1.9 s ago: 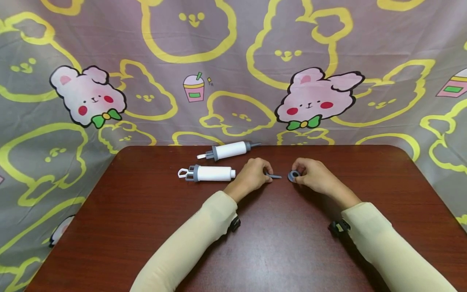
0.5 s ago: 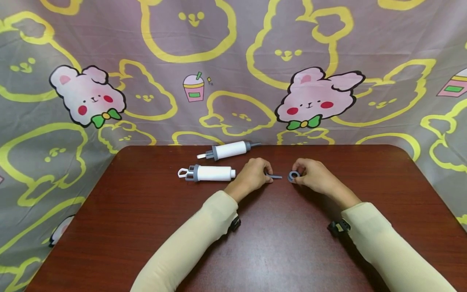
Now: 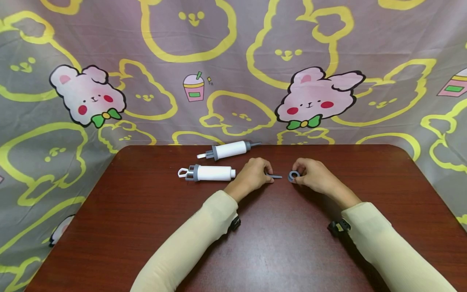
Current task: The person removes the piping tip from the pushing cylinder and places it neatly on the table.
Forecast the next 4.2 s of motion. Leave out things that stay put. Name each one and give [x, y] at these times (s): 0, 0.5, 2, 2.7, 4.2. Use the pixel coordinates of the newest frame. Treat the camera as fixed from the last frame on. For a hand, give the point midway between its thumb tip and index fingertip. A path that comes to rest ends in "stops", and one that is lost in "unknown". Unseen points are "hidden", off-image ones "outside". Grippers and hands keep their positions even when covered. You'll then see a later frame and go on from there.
left hand: [273, 179] [274, 179] [274, 169] [241, 156] [219, 150]
right hand: [294, 177] [294, 177] [290, 167] [266, 153] [243, 146]

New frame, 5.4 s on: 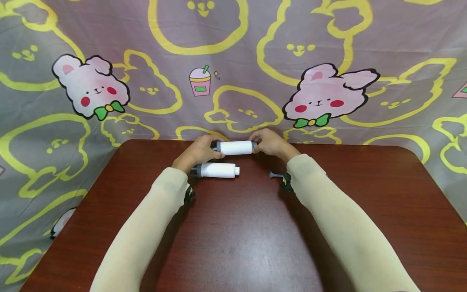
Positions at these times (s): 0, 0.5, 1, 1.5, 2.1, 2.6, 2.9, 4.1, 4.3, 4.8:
white pushing cylinder with grey plunger end: [234, 148] [236, 145] [241, 146] [246, 155] [251, 170] [254, 176] [254, 177] [254, 179] stops
grey piping tip with screw collar: [255, 147] [258, 143] [267, 143] [275, 153] [284, 170] [289, 176] [289, 177] [288, 180] stops
left hand: [225, 149] [226, 147] [231, 148] [237, 157] [243, 172] [245, 177] [245, 178] [245, 181] stops
right hand: [251, 147] [253, 142] [261, 144] [269, 155] [277, 171] [283, 178] [283, 179] stops

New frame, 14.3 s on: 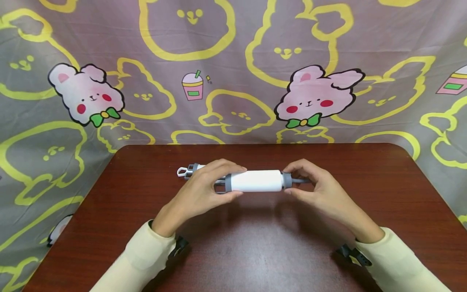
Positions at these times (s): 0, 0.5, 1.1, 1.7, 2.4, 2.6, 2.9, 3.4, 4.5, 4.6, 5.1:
white pushing cylinder with grey plunger end: [253, 181] [252, 186] [250, 194] [246, 201] [229, 199] [222, 199] [213, 198] [206, 196] stops
left hand: [244, 184] [244, 185] [242, 186] [240, 186] [225, 189] [216, 191] [207, 193] [202, 193] stops

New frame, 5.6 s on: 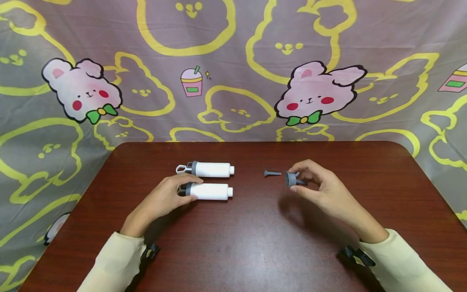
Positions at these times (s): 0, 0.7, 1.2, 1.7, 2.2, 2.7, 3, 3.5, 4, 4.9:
grey piping tip with screw collar: [293, 179] [293, 180] [293, 180] [291, 181] [290, 181] [287, 182] [285, 182] stops
left hand: [199, 190] [204, 188] [217, 188] [243, 184] [265, 184] [276, 183] stops

